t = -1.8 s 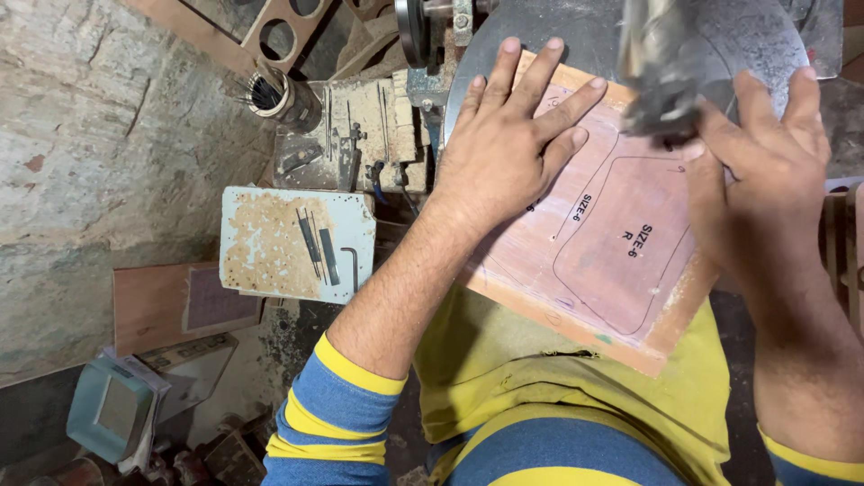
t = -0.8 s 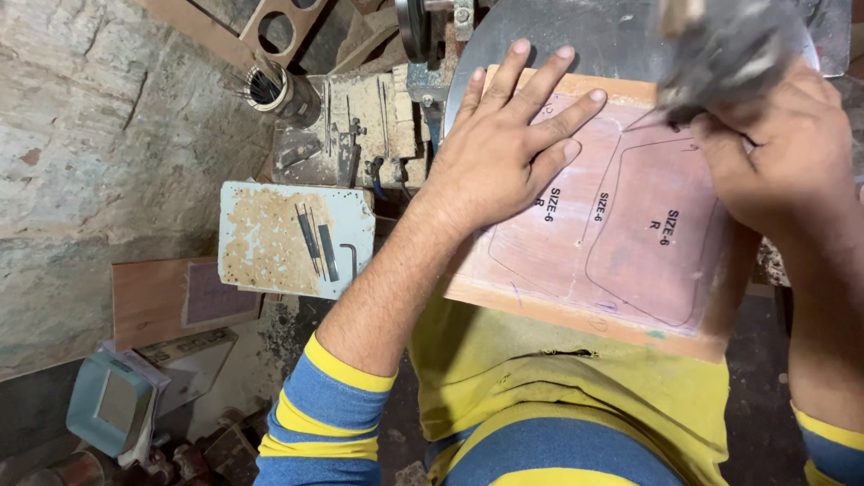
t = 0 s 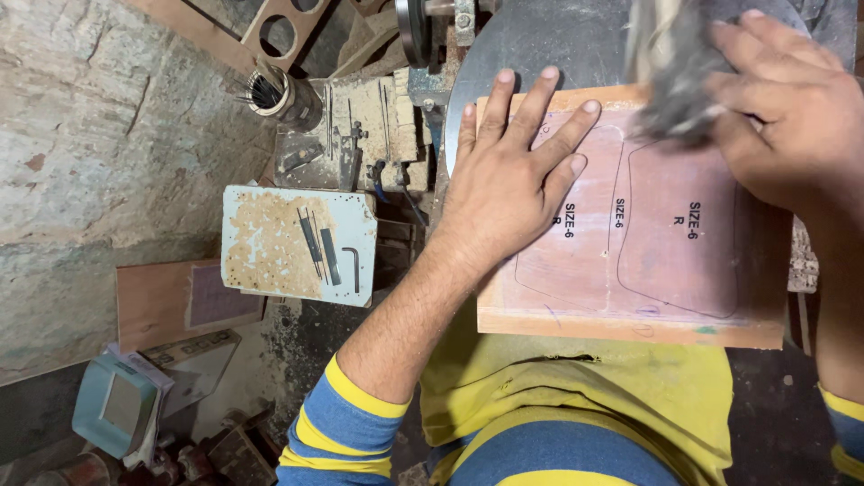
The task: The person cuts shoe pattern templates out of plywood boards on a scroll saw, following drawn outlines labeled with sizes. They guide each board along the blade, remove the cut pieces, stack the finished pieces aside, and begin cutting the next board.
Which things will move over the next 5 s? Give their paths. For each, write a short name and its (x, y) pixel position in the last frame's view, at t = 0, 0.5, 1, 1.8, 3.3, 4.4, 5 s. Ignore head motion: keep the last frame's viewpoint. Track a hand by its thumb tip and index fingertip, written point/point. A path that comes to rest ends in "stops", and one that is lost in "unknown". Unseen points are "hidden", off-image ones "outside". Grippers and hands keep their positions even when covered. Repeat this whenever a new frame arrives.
plywood board with pink pattern sheet: (632, 213) (637, 205) (639, 192) (647, 185) (654, 167) (665, 154) (671, 146)
left hand: (580, 162)/(592, 110) (582, 154)/(594, 101) (580, 152)/(587, 98) (584, 145)/(590, 93) (593, 126)/(599, 69) (601, 106)/(612, 44) (607, 89)/(622, 30)
right hand: (707, 125)/(696, 107) (719, 96)/(698, 69) (715, 84)/(700, 67) (710, 78)/(702, 58) (720, 44)/(705, 28) (732, 22)/(716, 9) (749, 11)/(731, 10)

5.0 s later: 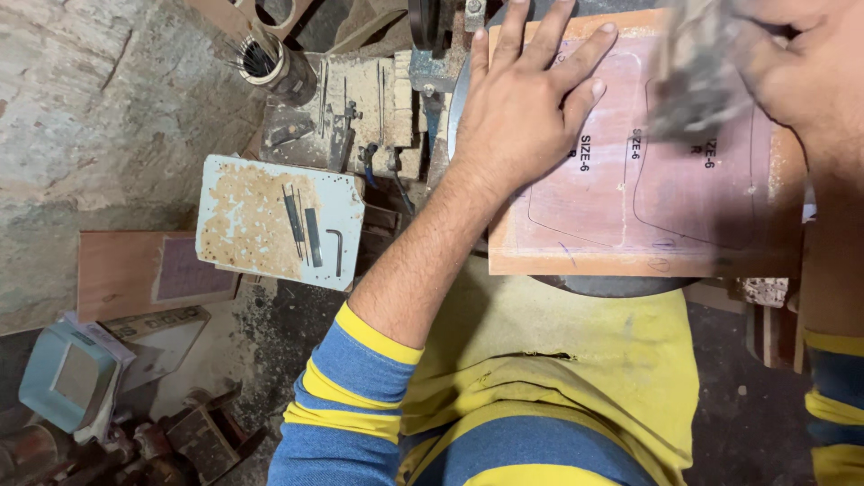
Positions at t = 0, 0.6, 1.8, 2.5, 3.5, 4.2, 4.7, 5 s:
plywood board with pink pattern sheet: (645, 144) (643, 158) (641, 146) (639, 144) (641, 138) (645, 131) (646, 127) (647, 122)
left hand: (592, 86)/(610, 31) (595, 97)/(616, 45) (592, 89)/(606, 35) (591, 89)/(606, 33) (596, 78)/(616, 24) (600, 72)/(614, 20) (602, 66)/(618, 14) (605, 62)/(621, 10)
right hand: (722, 27)/(707, 24) (732, 55)/(728, 30) (720, 57)/(718, 26) (697, 75)/(700, 34) (721, 61)/(723, 42) (749, 41)/(742, 20) (736, 37)/(741, 1) (752, 36)/(750, 9)

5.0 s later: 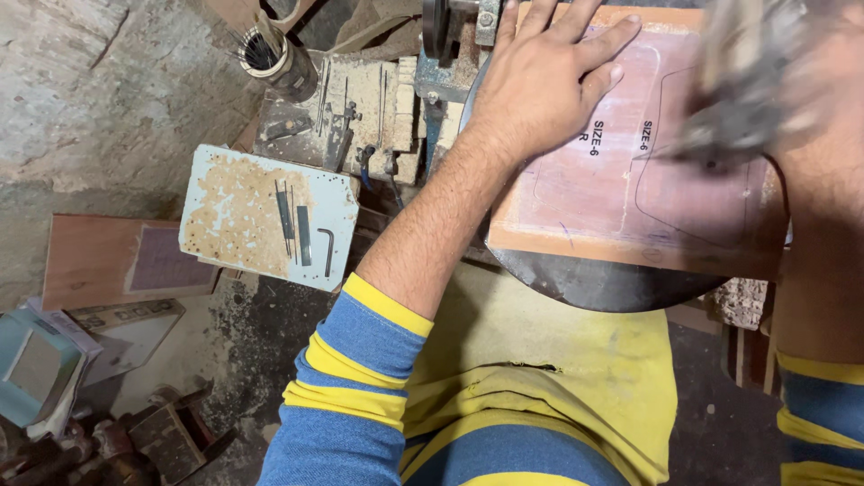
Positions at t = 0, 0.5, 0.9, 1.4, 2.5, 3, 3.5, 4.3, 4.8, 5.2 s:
plywood board with pink pattern sheet: (645, 135) (649, 131) (651, 128) (644, 131) (644, 138) (646, 120) (644, 120) (641, 116) (644, 123) (631, 131)
left hand: (610, 73)/(629, 24) (616, 65)/(637, 17) (618, 62)/(638, 15) (606, 71)/(631, 30) (594, 149)/(619, 102) (598, 127)/(627, 82) (596, 126)/(628, 83) (591, 118)/(622, 76) (584, 128)/(611, 87) (572, 133)/(599, 91)
right hand: (748, 61)/(746, 36) (755, 56)/(755, 40) (754, 61)/(755, 39) (747, 47)/(749, 28) (746, 58)/(746, 45) (746, 49)/(746, 38) (764, 50)/(753, 36) (754, 44)/(746, 30) (805, 72)/(801, 58) (687, 83)/(687, 74)

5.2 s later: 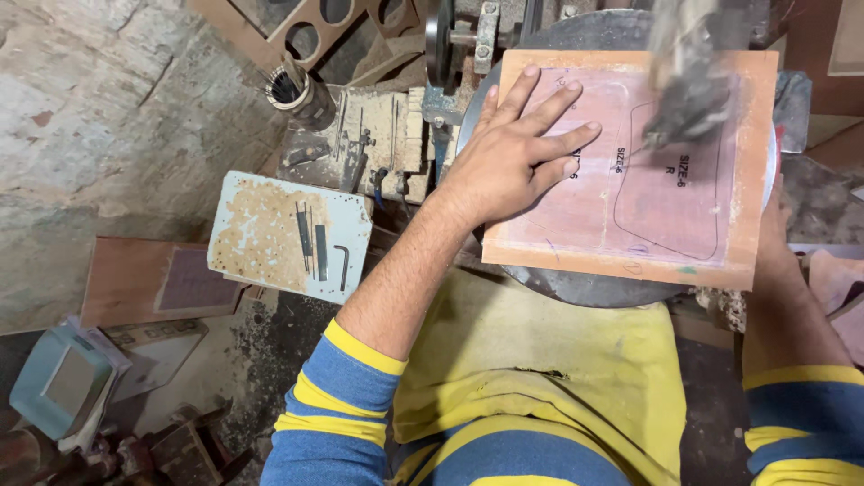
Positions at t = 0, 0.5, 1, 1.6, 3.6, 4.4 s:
plywood board with pink pattern sheet: (628, 167) (626, 171) (628, 160) (640, 157) (668, 170) (650, 174)
pink shoe pattern cutout: hidden hidden hidden (590, 164) (309, 246) (313, 264)
left hand: (570, 170)/(594, 132) (574, 174)/(591, 137) (578, 163)/(597, 125) (500, 193)/(489, 167) (345, 241)/(292, 241) (542, 173)/(561, 105)
right hand: (683, 120)/(683, 111) (776, 187)/(733, 193) (758, 227)/(716, 229) (780, 232)/(734, 224) unknown

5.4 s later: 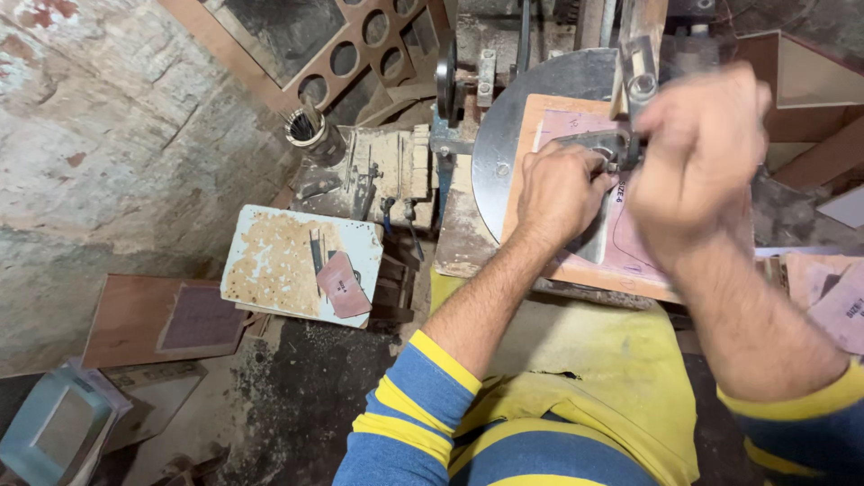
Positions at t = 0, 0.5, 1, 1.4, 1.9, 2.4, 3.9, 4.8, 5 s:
plywood board with pink pattern sheet: (624, 198) (627, 198) (626, 196) (627, 197) (628, 198) (636, 191) (543, 138) (537, 146) (530, 150)
scroll saw upper arm with blade clamp: (640, 81) (651, 78) (653, 77) (651, 83) (655, 63) stops
left hand: (616, 183)/(605, 173) (609, 181)/(597, 173) (609, 178)/(599, 170) (590, 176)/(599, 137) (504, 247)/(485, 217) (531, 229)/(535, 215) (439, 205)/(451, 181) (439, 209)/(452, 192) (442, 209)/(453, 194)
right hand: (671, 101)/(650, 116) (607, 136)/(652, 94) (614, 141)/(666, 104) (848, 138)/(727, 116) (756, 206)/(770, 196) (772, 231)/(733, 209) (646, 173)/(618, 150) (635, 179)/(625, 166) (638, 187)/(640, 175)

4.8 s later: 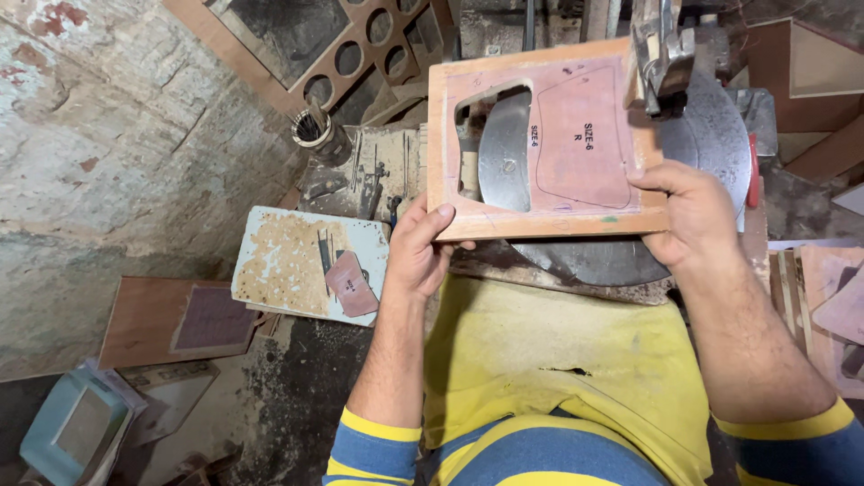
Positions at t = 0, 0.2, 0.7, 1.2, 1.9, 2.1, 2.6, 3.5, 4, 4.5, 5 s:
scroll saw upper arm with blade clamp: (661, 59) (661, 59) (661, 59) (658, 68) (653, 65) (656, 64) (644, 75) (648, 83) (664, 90) stops
left hand: (446, 207)/(459, 190) (449, 207)/(461, 192) (493, 178)/(467, 150) (620, 166)/(616, 134) (616, 164)/(621, 127) (617, 162)/(619, 131) (616, 169)/(622, 141) (592, 221)/(559, 154) (592, 227)/(555, 159) (593, 229)/(558, 160) (592, 227)/(560, 153)
right hand: (641, 174)/(631, 161) (644, 182)/(646, 170) (700, 115)/(700, 99) (680, 95)/(685, 89) (617, 79)/(687, 20) (624, 92)/(679, 38) (609, 174)/(668, 142) outside (697, 195)/(725, 172) (714, 200)/(734, 166) (621, 242)/(658, 151)

